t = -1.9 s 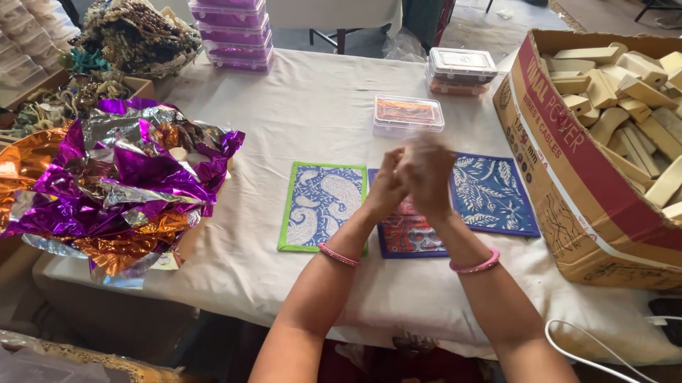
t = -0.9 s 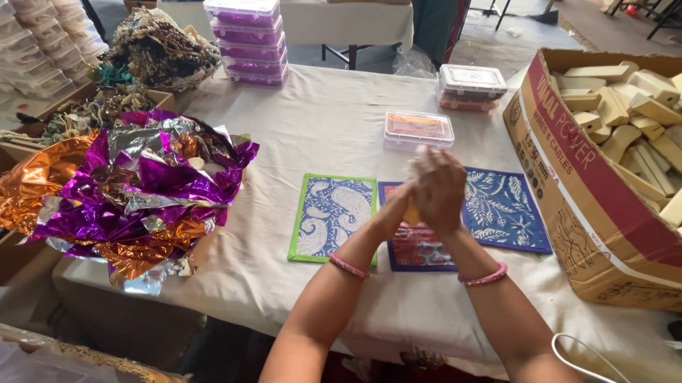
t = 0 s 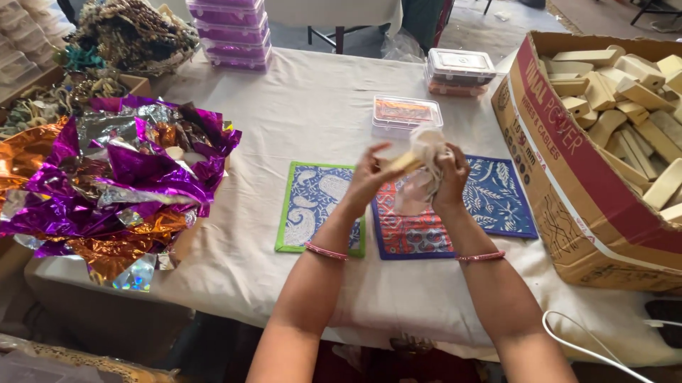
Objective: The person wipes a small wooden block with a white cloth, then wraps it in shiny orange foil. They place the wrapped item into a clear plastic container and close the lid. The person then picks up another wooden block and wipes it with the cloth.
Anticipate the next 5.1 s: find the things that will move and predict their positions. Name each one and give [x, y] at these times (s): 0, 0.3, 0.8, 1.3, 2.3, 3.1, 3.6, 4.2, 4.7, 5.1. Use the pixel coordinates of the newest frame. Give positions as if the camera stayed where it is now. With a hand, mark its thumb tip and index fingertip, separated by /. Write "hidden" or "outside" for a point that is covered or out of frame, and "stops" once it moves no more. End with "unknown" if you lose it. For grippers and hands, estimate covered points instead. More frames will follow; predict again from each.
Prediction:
small wooden block: [402, 164] [398, 141] [402, 188] [392, 173] hidden [398, 189] [387, 200] [392, 192] [410, 164] [383, 164]
white wiping cloth: [424, 165] [375, 153] [435, 154] [415, 179] [372, 158] [413, 195] [392, 177] [409, 158] [374, 171] [402, 185]
left hand: [397, 166]/[388, 141] [386, 161]/[399, 151] [406, 195]/[399, 154] [400, 170]/[375, 144] [377, 159]/[369, 135] [405, 175]/[407, 167] [386, 164]/[404, 158] [397, 166]/[408, 162] [393, 166]/[403, 161] [391, 162]/[382, 148]
right hand: [432, 158]/[432, 144] [382, 178]/[390, 147] [431, 151]/[437, 139] [419, 164]/[421, 162] [384, 181]/[393, 149] [413, 156]/[400, 159] [400, 168]/[399, 148] [405, 163]/[403, 152] [376, 197]/[375, 168] [405, 175]/[407, 161]

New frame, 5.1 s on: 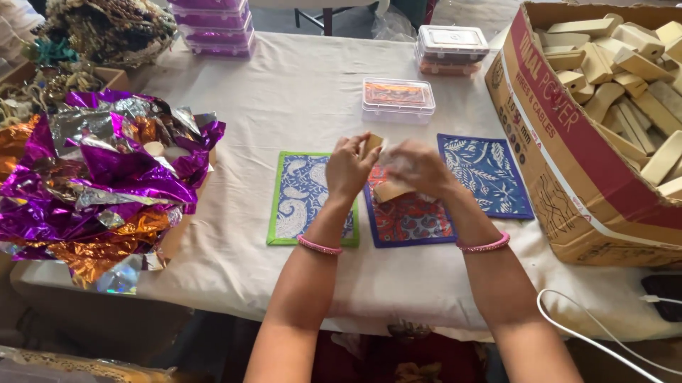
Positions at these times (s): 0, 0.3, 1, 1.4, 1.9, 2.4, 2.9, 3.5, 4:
small wooden block: [374, 149] [371, 155] [389, 175] [383, 163] [375, 148] [378, 136] [387, 177] [383, 178] [393, 182]
white wiping cloth: [394, 170] [394, 158] [416, 140] [382, 150] [398, 172] [365, 160] [406, 134] [400, 132] [397, 141]
left hand: [382, 146]/[372, 131] [373, 148]/[363, 137] [406, 162]/[415, 168] [392, 165]/[402, 144] [368, 135]/[373, 124] [367, 139]/[378, 127] [387, 147]/[398, 140] [383, 145]/[394, 139] [394, 158]/[399, 146]
right hand: [397, 160]/[398, 144] [386, 176]/[390, 156] [427, 140]/[432, 115] [375, 176]/[373, 138] [395, 172]/[406, 153] [376, 169]/[372, 140] [401, 147]/[410, 120] [392, 152]/[394, 143] [410, 136]/[410, 129]

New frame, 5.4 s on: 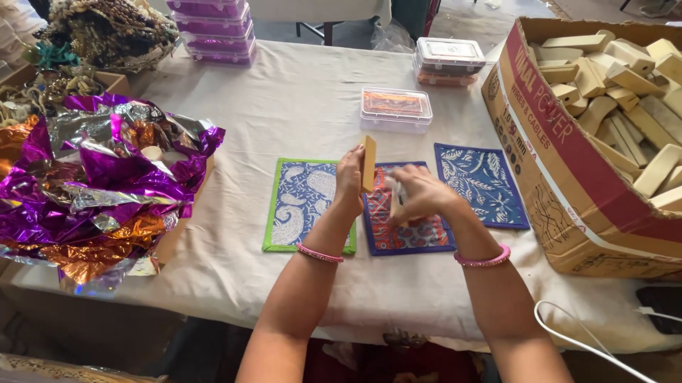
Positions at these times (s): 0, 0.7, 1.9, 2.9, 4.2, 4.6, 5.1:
small wooden block: [369, 164] [380, 179] [388, 189] [383, 179] [385, 142] [397, 176] [396, 174]
white wiping cloth: [397, 191] [406, 168] [409, 152] [397, 172] [390, 159] [439, 149] [424, 142]
left hand: [359, 147]/[365, 144] [379, 160]/[382, 158] [394, 153]/[401, 140] [391, 192]/[384, 154] [388, 153]/[378, 132] [392, 161]/[404, 158] [391, 163]/[405, 157]
right hand: [394, 225]/[390, 172] [390, 163]/[400, 153] [395, 151]/[404, 131] [388, 164]/[393, 160] [378, 161]/[391, 130] [425, 139]/[430, 126] [409, 143]/[416, 127]

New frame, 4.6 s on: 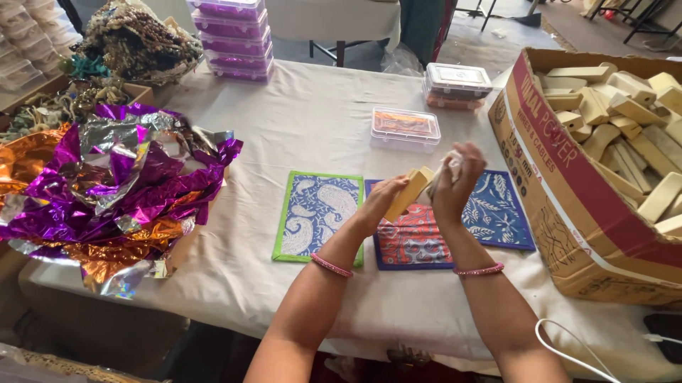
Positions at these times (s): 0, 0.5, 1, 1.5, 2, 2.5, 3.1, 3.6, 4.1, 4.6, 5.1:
small wooden block: [406, 195] [405, 193] [405, 195] [400, 200] [370, 185] [395, 215] hidden hidden [397, 194] [395, 188] [393, 181]
white wiping cloth: [449, 171] [434, 164] [430, 168] [412, 192] [377, 169] [385, 181] [421, 177] [398, 170] [416, 176] [397, 177] [413, 183]
left hand: [402, 181]/[414, 178] [401, 183]/[415, 177] [409, 185]/[417, 180] [412, 213]/[401, 177] [370, 159]/[360, 150] [392, 178]/[407, 171] [410, 193]/[412, 176] [392, 176]/[408, 173] [400, 176]/[411, 177] [397, 179]/[407, 167] [414, 206]/[407, 179]
right hand: [436, 161]/[440, 148] [420, 164]/[428, 149] [424, 170]/[429, 161] [410, 176]/[417, 174] [391, 186]/[394, 165] [396, 179]/[402, 155] [408, 171]/[413, 163] [396, 174]/[396, 156] [408, 172]/[413, 157] [399, 188]/[407, 161] [413, 173]/[415, 164]

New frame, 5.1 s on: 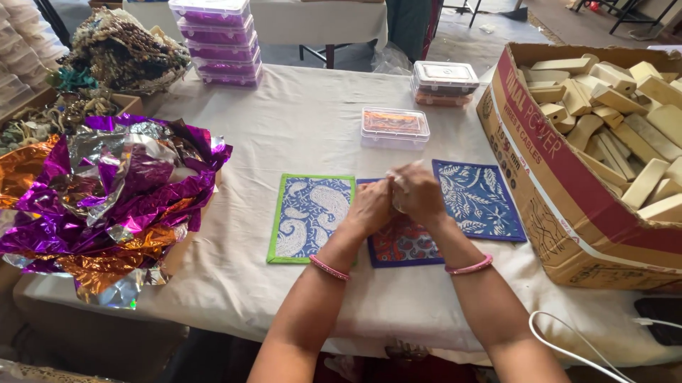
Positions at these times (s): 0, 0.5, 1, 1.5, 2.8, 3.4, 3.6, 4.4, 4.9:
small wooden block: [379, 182] [376, 175] [349, 171] hidden [379, 203] [378, 195] [368, 164] [382, 202] [364, 162]
white wiping cloth: [399, 183] [401, 181] [373, 189] [368, 174] [394, 169] [392, 174] [382, 176] [399, 191] [391, 185]
left hand: [402, 206]/[394, 180] [384, 180]/[370, 157] [334, 158]/[342, 143] [364, 167]/[363, 145] [375, 173]/[387, 159] [349, 160]/[389, 155] [329, 160]/[367, 150] [387, 179]/[393, 165] [361, 163]/[349, 144]
right hand: [398, 173]/[399, 164] [385, 184]/[393, 158] [367, 206]/[359, 183] [364, 184]/[365, 163] [382, 181]/[387, 153] [382, 182]/[391, 152] [356, 203]/[358, 172] [403, 168]/[396, 160] [382, 186]/[384, 170]

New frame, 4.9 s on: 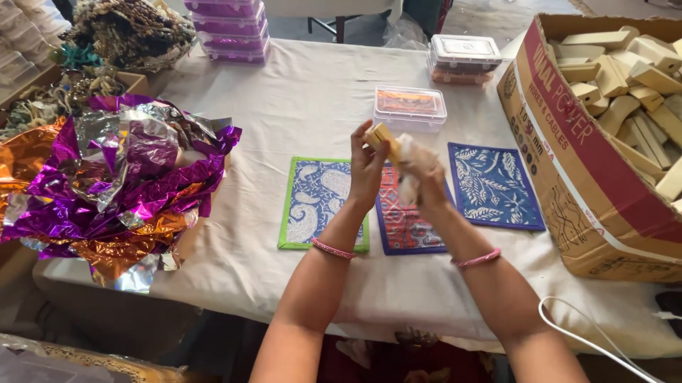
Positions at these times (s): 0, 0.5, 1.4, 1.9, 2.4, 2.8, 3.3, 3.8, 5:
small wooden block: [386, 143] [396, 159] [412, 185] [416, 177] [421, 170] [422, 167] [424, 163] [426, 159] [413, 165]
white wiping cloth: [412, 166] [403, 170] [408, 156] [405, 163] [428, 156] [406, 154] [411, 155] [440, 151] [432, 157]
left hand: [383, 143]/[371, 123] [405, 187]/[397, 153] [411, 170]/[422, 159] [405, 183]/[398, 147] [420, 180]/[414, 159] [404, 161]/[416, 151] [408, 180]/[409, 168] [425, 169]/[421, 148] [407, 167]/[397, 146]
right hand: [403, 167]/[405, 151] [402, 173]/[406, 162] [420, 153]/[422, 141] [405, 168]/[405, 160] [434, 152]/[432, 139] [409, 154]/[425, 135] [414, 159]/[419, 157] [448, 138]/[439, 135] [429, 164]/[427, 157]

